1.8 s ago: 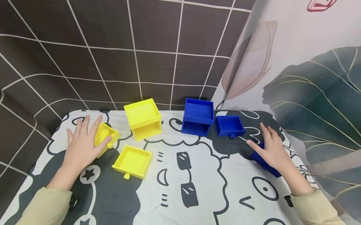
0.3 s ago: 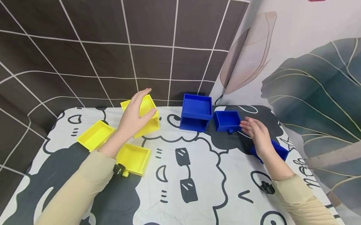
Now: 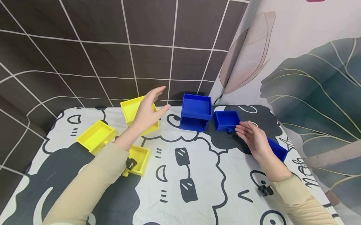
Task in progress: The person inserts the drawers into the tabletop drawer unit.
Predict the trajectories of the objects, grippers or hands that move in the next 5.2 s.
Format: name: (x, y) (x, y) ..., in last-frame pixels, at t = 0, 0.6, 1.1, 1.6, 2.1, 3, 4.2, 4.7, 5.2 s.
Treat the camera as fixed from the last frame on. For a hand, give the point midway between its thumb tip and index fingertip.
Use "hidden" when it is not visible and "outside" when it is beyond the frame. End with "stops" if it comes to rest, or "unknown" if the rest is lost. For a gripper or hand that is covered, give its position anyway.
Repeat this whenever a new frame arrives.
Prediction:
blue drawer with knob: (227, 121) (227, 121) (227, 121) (227, 121) (228, 121) (228, 126) (207, 134) (198, 131) (197, 128)
left hand: (169, 96) (184, 97) stops
right hand: (246, 121) (238, 132) (234, 132) (235, 130) (232, 128) (233, 133) (213, 145) (204, 143) (202, 140)

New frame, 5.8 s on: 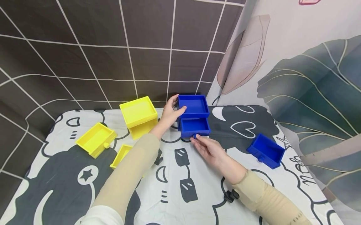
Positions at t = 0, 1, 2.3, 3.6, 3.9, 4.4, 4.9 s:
right hand: (199, 137) (196, 123) (210, 137) (247, 155) (253, 159) (258, 163) (263, 163)

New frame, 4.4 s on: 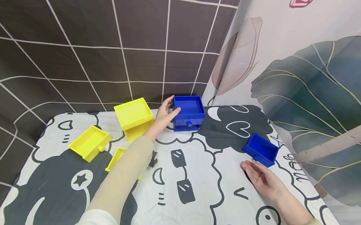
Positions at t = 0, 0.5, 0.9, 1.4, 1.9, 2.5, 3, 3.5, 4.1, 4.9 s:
blue drawer with knob: (261, 150) (261, 150) (261, 150) (261, 148) (261, 149) (260, 148) (252, 144) (240, 141) (226, 139) (207, 141)
right hand: (254, 162) (258, 162) (260, 160) (260, 158) (260, 158) (259, 157) (253, 154) (242, 151) (228, 151) (209, 152)

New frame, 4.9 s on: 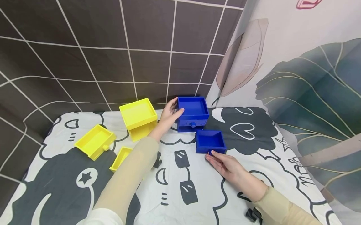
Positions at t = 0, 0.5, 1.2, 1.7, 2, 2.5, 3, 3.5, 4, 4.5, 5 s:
blue drawer with knob: (210, 142) (200, 140) (193, 137) (193, 137) (193, 136) (192, 134) (191, 131) (191, 128) stops
right hand: (213, 153) (203, 151) (196, 148) (197, 146) (197, 146) (195, 141) (195, 133) (194, 129) (195, 131) (198, 131) (194, 124)

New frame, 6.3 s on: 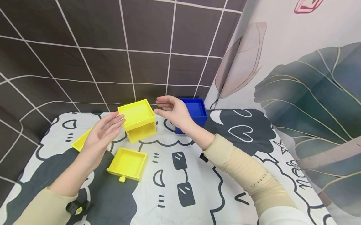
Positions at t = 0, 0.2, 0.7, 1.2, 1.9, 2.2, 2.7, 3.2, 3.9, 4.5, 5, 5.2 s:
yellow drawer with knob: (128, 164) (128, 164) (128, 164) (128, 164) (128, 164) (128, 164) (124, 162) (126, 161) (133, 145) (138, 137) stops
left hand: (122, 122) (116, 132) (105, 154) (106, 177) (125, 182) (127, 181) (128, 179) (131, 176) (137, 157) (144, 148) (143, 146) (144, 145)
right hand: (158, 105) (152, 105) (148, 105) (149, 103) (147, 102) (146, 103) (150, 103) (154, 103) stops

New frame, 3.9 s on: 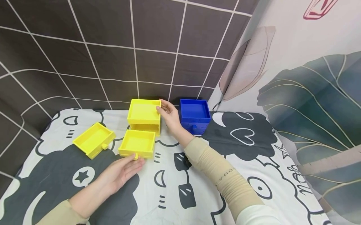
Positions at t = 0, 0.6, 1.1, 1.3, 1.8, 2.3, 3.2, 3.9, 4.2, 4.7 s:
yellow drawer with knob: (138, 144) (142, 137) (142, 136) (142, 135) (143, 133) (144, 129) stops
left hand: (139, 157) (146, 148) (145, 146) (146, 144) (148, 142) (147, 131) (139, 134) (122, 147) (117, 150) (111, 147)

